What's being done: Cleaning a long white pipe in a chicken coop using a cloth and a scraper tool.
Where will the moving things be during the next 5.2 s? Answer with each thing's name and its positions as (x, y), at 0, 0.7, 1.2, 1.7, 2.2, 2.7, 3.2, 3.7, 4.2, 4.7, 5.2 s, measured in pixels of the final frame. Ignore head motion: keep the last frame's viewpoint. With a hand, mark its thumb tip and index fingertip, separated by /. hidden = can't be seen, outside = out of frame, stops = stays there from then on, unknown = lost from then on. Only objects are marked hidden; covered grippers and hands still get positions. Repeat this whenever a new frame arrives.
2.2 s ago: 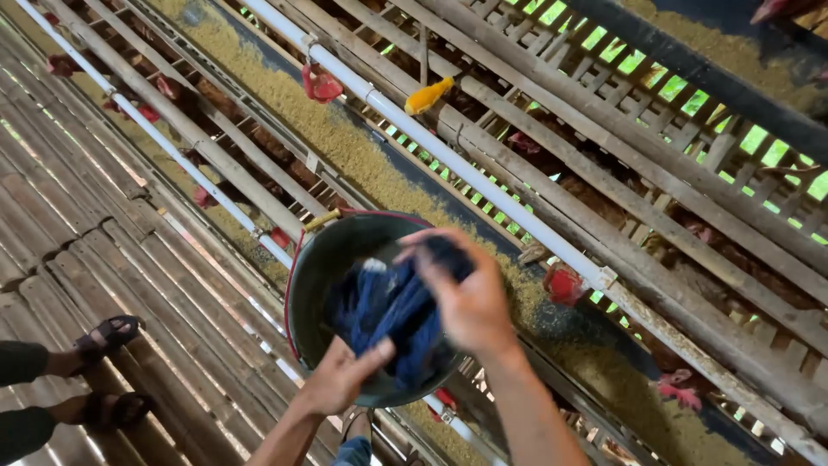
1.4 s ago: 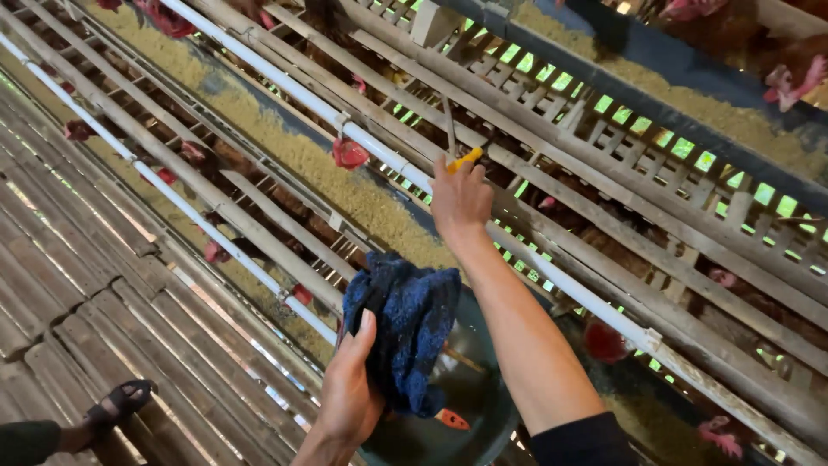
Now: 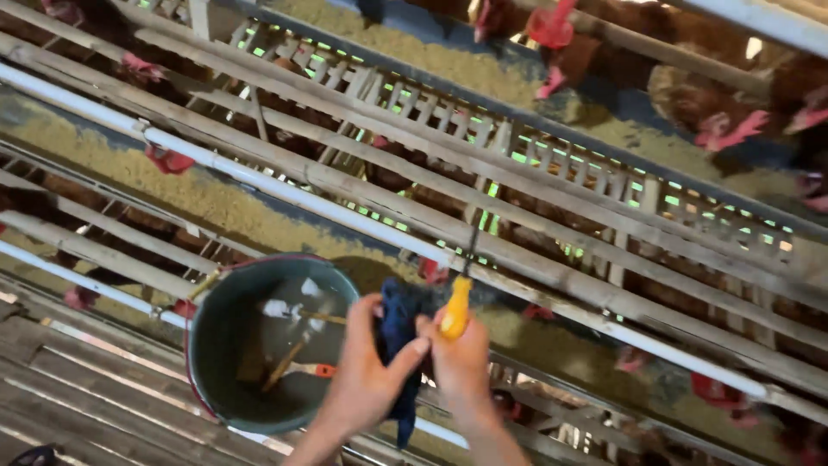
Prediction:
dark blue cloth: (400, 349) (473, 304) (502, 259) (508, 272) (537, 248) (542, 244) (530, 241) (510, 264) (514, 260) (503, 256) (500, 269)
yellow-handled scraper tool: (462, 285) (593, 233) (643, 301) (608, 232) (673, 241) (665, 230) (629, 243) (596, 341) (511, 347) (491, 333) (498, 337)
left hand: (422, 342)/(391, 302) (514, 300)/(483, 243) (537, 229)/(525, 195) (526, 275)/(531, 241) (515, 201)/(534, 201) (531, 182)/(543, 187) (510, 205)/(526, 199) (500, 256)/(508, 246) (490, 238)/(501, 227) (495, 239)/(495, 217) (486, 258)/(496, 225)
right hand: (420, 322)/(435, 324) (519, 240)/(524, 263) (568, 308)/(565, 310) (543, 250)/(543, 240) (583, 251)/(585, 247) (579, 242)/(580, 235) (554, 254)/(553, 243) (534, 354)/(534, 340) (482, 361)/(493, 351) (487, 341)/(488, 329) (489, 352)/(493, 334)

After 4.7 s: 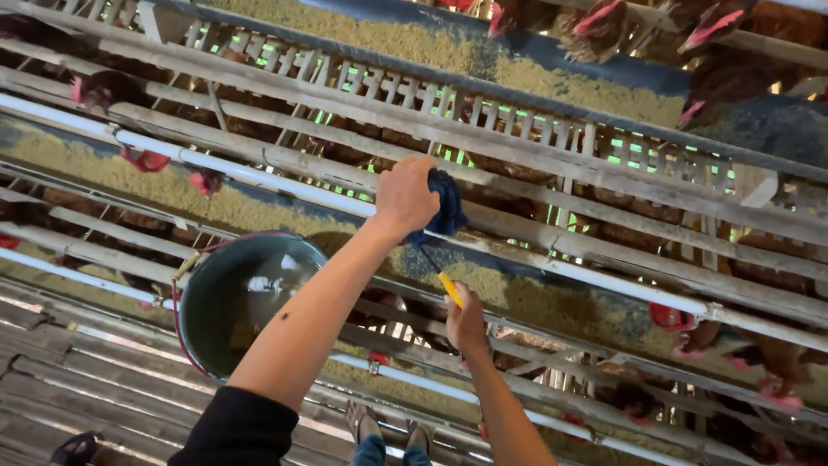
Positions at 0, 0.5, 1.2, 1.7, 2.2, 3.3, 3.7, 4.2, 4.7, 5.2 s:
dark blue cloth: (442, 207) (438, 217) (420, 246) (418, 245) (419, 242) (417, 244) (420, 239) (419, 241) (418, 248) (426, 250)
yellow-handled scraper tool: (444, 280) (442, 280) (431, 316) (444, 355) (320, 307) (321, 318) (350, 320) (453, 338) (461, 296) (442, 282)
left hand: (432, 192)/(432, 172) (424, 209)/(431, 178) (399, 264)/(419, 263) (399, 280)/(416, 277) (410, 284)/(419, 277) (401, 283)/(415, 279) (407, 277)/(421, 273) (403, 277)/(417, 268) (395, 285)/(384, 261) (396, 311)/(404, 283)
right hand: (451, 292)/(454, 283) (448, 299)/(454, 285) (434, 330)/(439, 311) (443, 372)/(446, 356) (326, 327)/(331, 306) (329, 324)/(339, 318) (378, 342)/(382, 330) (447, 319)/(438, 316) (426, 292)/(438, 291) (423, 279)/(431, 277)

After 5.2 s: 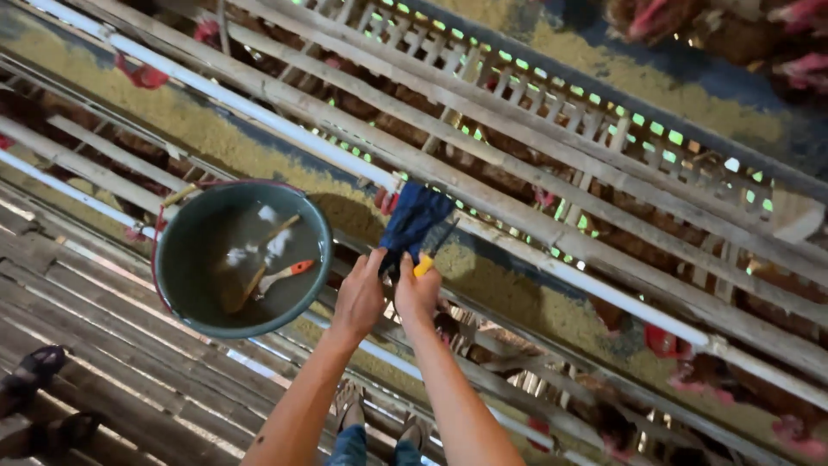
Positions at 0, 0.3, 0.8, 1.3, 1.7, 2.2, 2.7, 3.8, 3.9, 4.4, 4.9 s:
dark blue cloth: (415, 223) (443, 232) (472, 248) (416, 217) (484, 260) (477, 248) (458, 247) (467, 251) (479, 255) (486, 257) (514, 257)
yellow-handled scraper tool: (427, 260) (476, 286) (501, 312) (438, 256) (510, 335) (490, 311) (488, 313) (488, 309) (493, 341) (535, 270) (596, 266)
left hand: (371, 281)/(385, 253) (430, 286)/(444, 264) (444, 299)/(448, 272) (344, 259)/(353, 236) (469, 288)/(482, 262) (411, 275)/(432, 252) (429, 298)/(445, 271) (421, 302)/(433, 276) (449, 297)/(461, 266) (448, 331)/(454, 312) (469, 295)/(479, 278)
right hand: (407, 253)/(417, 253) (454, 275)/(453, 272) (478, 298)/(483, 298) (419, 253)/(428, 256) (496, 322)/(501, 318) (474, 300)/(481, 302) (471, 302)/(475, 298) (473, 301)/(478, 298) (476, 333)/(479, 338) (515, 268)/(518, 267) (566, 256)/(561, 257)

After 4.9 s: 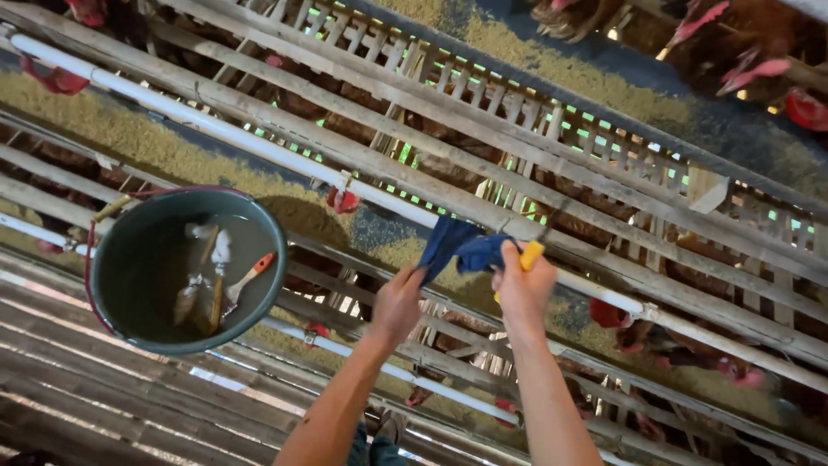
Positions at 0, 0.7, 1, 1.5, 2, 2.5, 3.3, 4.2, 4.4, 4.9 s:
dark blue cloth: (461, 247) (464, 254) (395, 229) (389, 224) (376, 217) (420, 236) (395, 225) (434, 245) (455, 268) (447, 260)
yellow-handled scraper tool: (533, 250) (535, 272) (462, 249) (441, 290) (428, 285) (474, 302) (453, 288) (481, 308) (502, 346) (476, 309)
left hand: (423, 288)/(432, 270) (419, 304)/(433, 283) (324, 263)/(332, 251) (345, 270)/(346, 245) (285, 239)/(297, 214) (404, 271)/(405, 259) (348, 264)/(345, 241) (375, 284)/(378, 251) (427, 291)/(435, 263) (412, 307)/(414, 295)
right hand: (505, 243)/(501, 244) (506, 266)/(505, 265) (439, 250)/(447, 250) (417, 288)/(423, 280) (411, 278)/(418, 265) (458, 297)/(463, 285) (439, 287)/(442, 282) (469, 307)/(471, 295) (483, 344)/(475, 335) (457, 311)/(461, 312)

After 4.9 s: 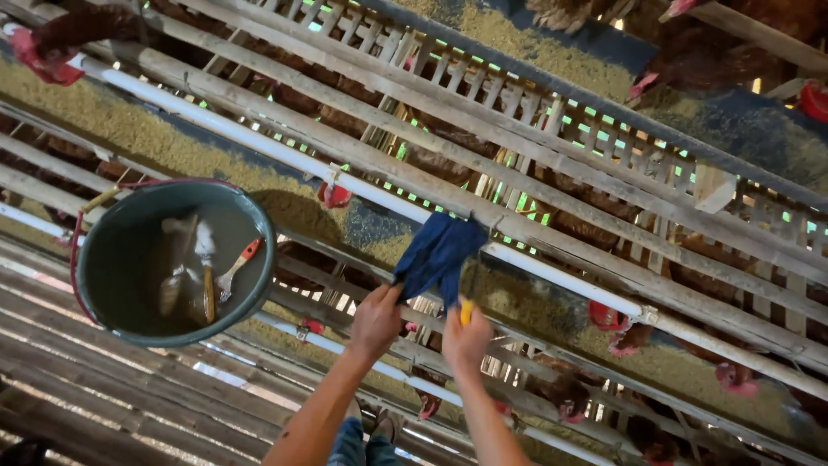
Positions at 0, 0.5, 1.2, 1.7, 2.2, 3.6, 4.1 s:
dark blue cloth: (440, 254) (433, 252) (382, 207) (337, 178) (329, 182) (473, 248) (457, 264)
yellow-handled scraper tool: (467, 306) (481, 253) (474, 212) (411, 176) (382, 148) (568, 239) (490, 309)
left hand: (402, 301)/(405, 289) (381, 310)/(384, 308) (303, 222)/(304, 208) (276, 182)/(278, 172) (294, 210)/(293, 195) (467, 291)/(474, 281) (439, 326)/(449, 307)
right hand: (448, 307)/(452, 308) (457, 258)/(460, 264) (455, 223)/(458, 230) (390, 191)/(394, 192) (357, 154)/(361, 155) (542, 245)/(540, 240) (474, 309)/(475, 307)

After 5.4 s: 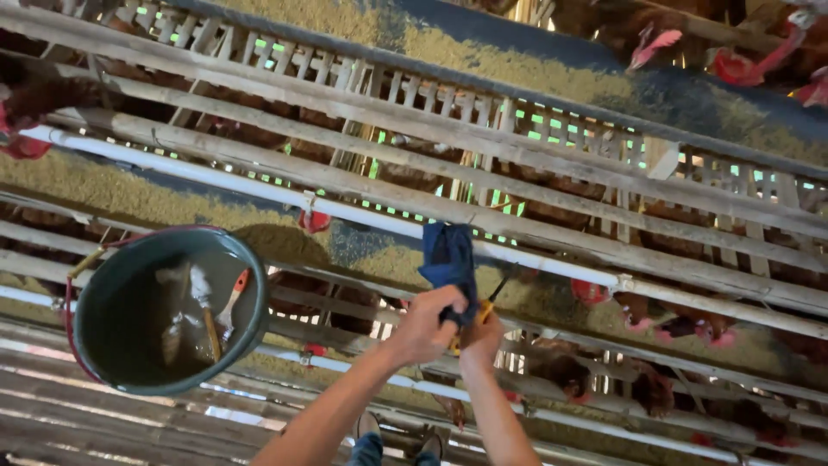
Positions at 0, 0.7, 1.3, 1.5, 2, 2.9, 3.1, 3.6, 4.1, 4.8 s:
dark blue cloth: (449, 263) (433, 264) (432, 263) (420, 272) (421, 264) (426, 289) (429, 304) (398, 391) (180, 319) (232, 280)
yellow-handled scraper tool: (486, 307) (469, 330) (461, 325) (452, 298) (450, 320) (456, 296) (472, 311) (443, 345) (227, 269) (227, 295)
left hand: (455, 318)/(464, 314) (409, 309)/(420, 303) (418, 315)/(426, 307) (382, 338)/(393, 337) (388, 322)/(402, 318) (403, 376)/(414, 379) (392, 405)/(405, 400) (363, 434)/(353, 425) (149, 338)/(138, 341) (213, 319)/(220, 320)
right hand: (474, 305)/(467, 307) (457, 340)/(462, 341) (448, 334)/(451, 339) (436, 299)/(438, 309) (440, 322)/(442, 342) (447, 299)/(441, 308) (457, 311)/(454, 298) (417, 367)/(407, 331) (201, 281)/(194, 273) (227, 311)/(231, 300)

